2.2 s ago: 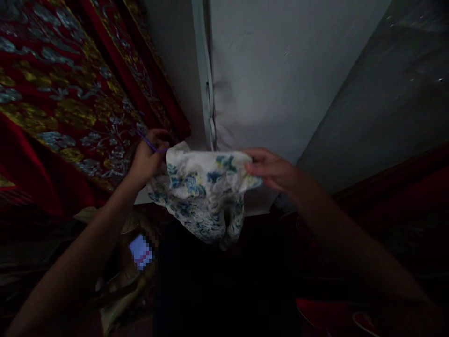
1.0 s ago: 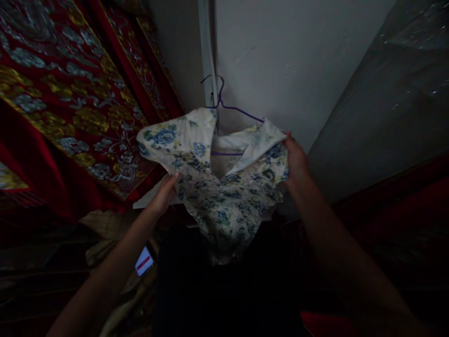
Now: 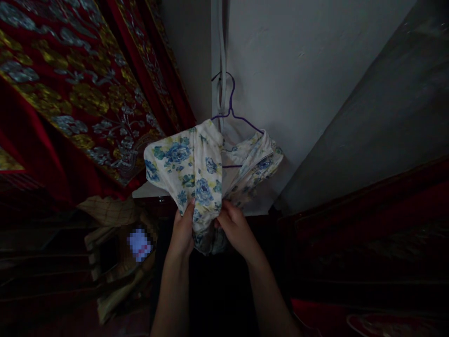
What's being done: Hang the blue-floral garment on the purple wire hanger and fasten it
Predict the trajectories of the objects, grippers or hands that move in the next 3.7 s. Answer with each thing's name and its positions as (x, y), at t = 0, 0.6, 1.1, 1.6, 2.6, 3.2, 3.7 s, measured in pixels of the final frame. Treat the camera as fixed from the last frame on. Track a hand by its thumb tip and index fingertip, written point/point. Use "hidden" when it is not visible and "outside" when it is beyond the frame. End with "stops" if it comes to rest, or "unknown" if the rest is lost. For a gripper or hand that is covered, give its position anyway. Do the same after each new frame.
white blue-floral garment: (209, 180) (214, 181) (221, 178) (227, 178) (215, 172) (230, 182) (235, 207)
left hand: (195, 197)/(194, 192) (191, 201)/(179, 196) (219, 221)/(219, 221) (223, 227)/(224, 231) (168, 124)/(173, 130) (187, 191)/(190, 193) (206, 195)/(208, 199)
right hand: (212, 205)/(215, 214) (221, 209)/(224, 228) (215, 216)/(215, 230) (230, 125)/(225, 142) (223, 177)/(222, 189) (227, 199)/(226, 214) (223, 219)/(226, 229)

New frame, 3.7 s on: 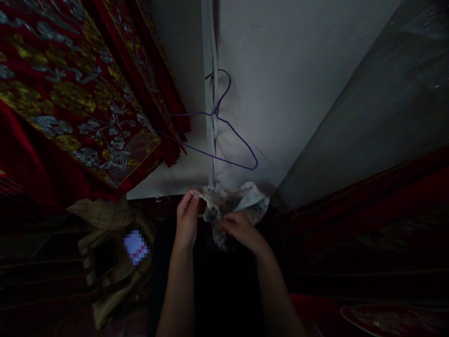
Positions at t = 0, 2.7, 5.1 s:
white blue-floral garment: (230, 206) (231, 186) (261, 166)
purple wire hanger: (214, 131) hidden (276, 70)
right hand: (219, 218)/(221, 228) (258, 152)/(265, 159) unknown

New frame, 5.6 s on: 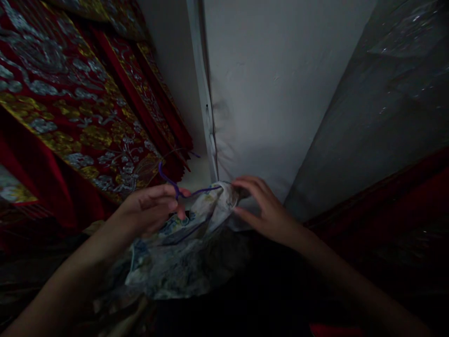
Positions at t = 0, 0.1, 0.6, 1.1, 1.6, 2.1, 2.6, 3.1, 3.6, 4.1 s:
white blue-floral garment: (186, 245) (183, 244) (210, 205) (221, 197) (221, 194) (221, 194) (217, 189) (217, 191) (216, 189) (218, 194)
purple wire hanger: (181, 197) (178, 200) (187, 152) (210, 146) stops
left hand: (181, 201)/(187, 196) (178, 199)/(179, 199) (171, 178)/(172, 158) (222, 213)/(223, 208) (225, 222)/(222, 209) (219, 219)/(214, 223) (221, 213)/(221, 214) (214, 216)/(216, 217) (223, 209)/(227, 205) (214, 180)/(207, 166)
right hand: (236, 213)/(230, 192) (239, 195)/(238, 189) (252, 131)/(254, 138) (275, 145)/(272, 153) (226, 230)/(230, 221) (219, 229)/(218, 225) (216, 207)/(220, 214) (217, 192)/(218, 200) (215, 178)/(220, 187) (214, 152)/(217, 163)

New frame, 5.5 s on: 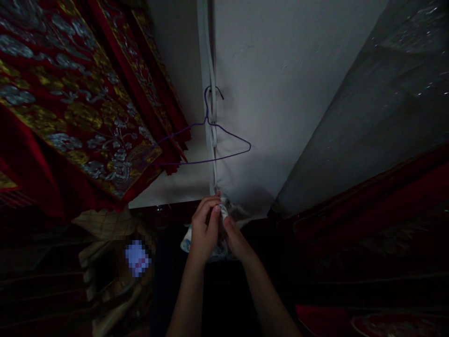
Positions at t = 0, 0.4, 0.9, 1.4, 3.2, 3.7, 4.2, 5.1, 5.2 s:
white blue-floral garment: (221, 229) (226, 215) (211, 205) (213, 197) (229, 178) (191, 235) (204, 193) (206, 186) (203, 185)
purple wire hanger: (206, 137) (206, 137) (206, 137) (206, 137) (202, 116) (166, 164) (226, 143) (221, 136) (221, 136)
left hand: (219, 205)/(224, 206) (209, 239)/(213, 234) (176, 212)/(177, 216) (171, 182)/(168, 188) (183, 141)/(178, 144) (169, 131)/(190, 139) unknown
right hand: (222, 216)/(207, 206) (237, 185)/(236, 183) (235, 164)/(236, 167) (241, 168)/(241, 171) (318, 114)/(263, 140) (219, 195)/(214, 163) (250, 168)/(256, 145) (215, 200)/(215, 212) (214, 203)/(215, 216)

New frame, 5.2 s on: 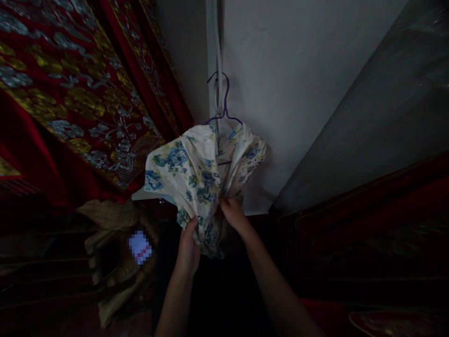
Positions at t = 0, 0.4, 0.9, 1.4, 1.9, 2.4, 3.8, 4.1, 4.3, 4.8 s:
white blue-floral garment: (206, 180) (222, 178) (231, 173) (227, 175) (227, 174) (227, 175) (212, 171) (222, 194) (224, 211) (223, 236)
left hand: (197, 216)/(198, 210) (222, 230)/(221, 221) (230, 234)/(230, 235) (234, 232)/(237, 235) (231, 232)/(234, 235) (229, 233)/(231, 236) (136, 161)/(146, 162) (178, 199)/(182, 199) (194, 197)/(199, 199) (205, 200)/(213, 202)
right hand: (216, 199)/(218, 211) (222, 221)/(226, 239) (227, 221)/(225, 235) (224, 211)/(230, 219) (229, 221)/(234, 232) (233, 225)/(235, 235) (240, 181)/(241, 194) (237, 209)/(236, 220) (240, 209)/(238, 220) (223, 219)/(229, 220)

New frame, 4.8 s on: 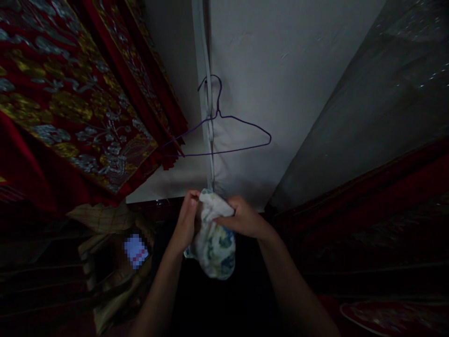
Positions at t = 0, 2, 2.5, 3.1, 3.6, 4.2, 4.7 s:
white blue-floral garment: (214, 234) (228, 186) (229, 174) (237, 203) (182, 215) (212, 170) (214, 180)
purple wire hanger: (219, 129) (212, 118) (222, 105) (182, 135) (175, 173) (207, 101) (207, 129)
left hand: (197, 199)/(205, 201) (181, 128)/(187, 130) (169, 112)/(176, 116) (190, 137)/(207, 144) (174, 161)/(174, 169) (209, 189)/(211, 179) (213, 217)/(216, 219)

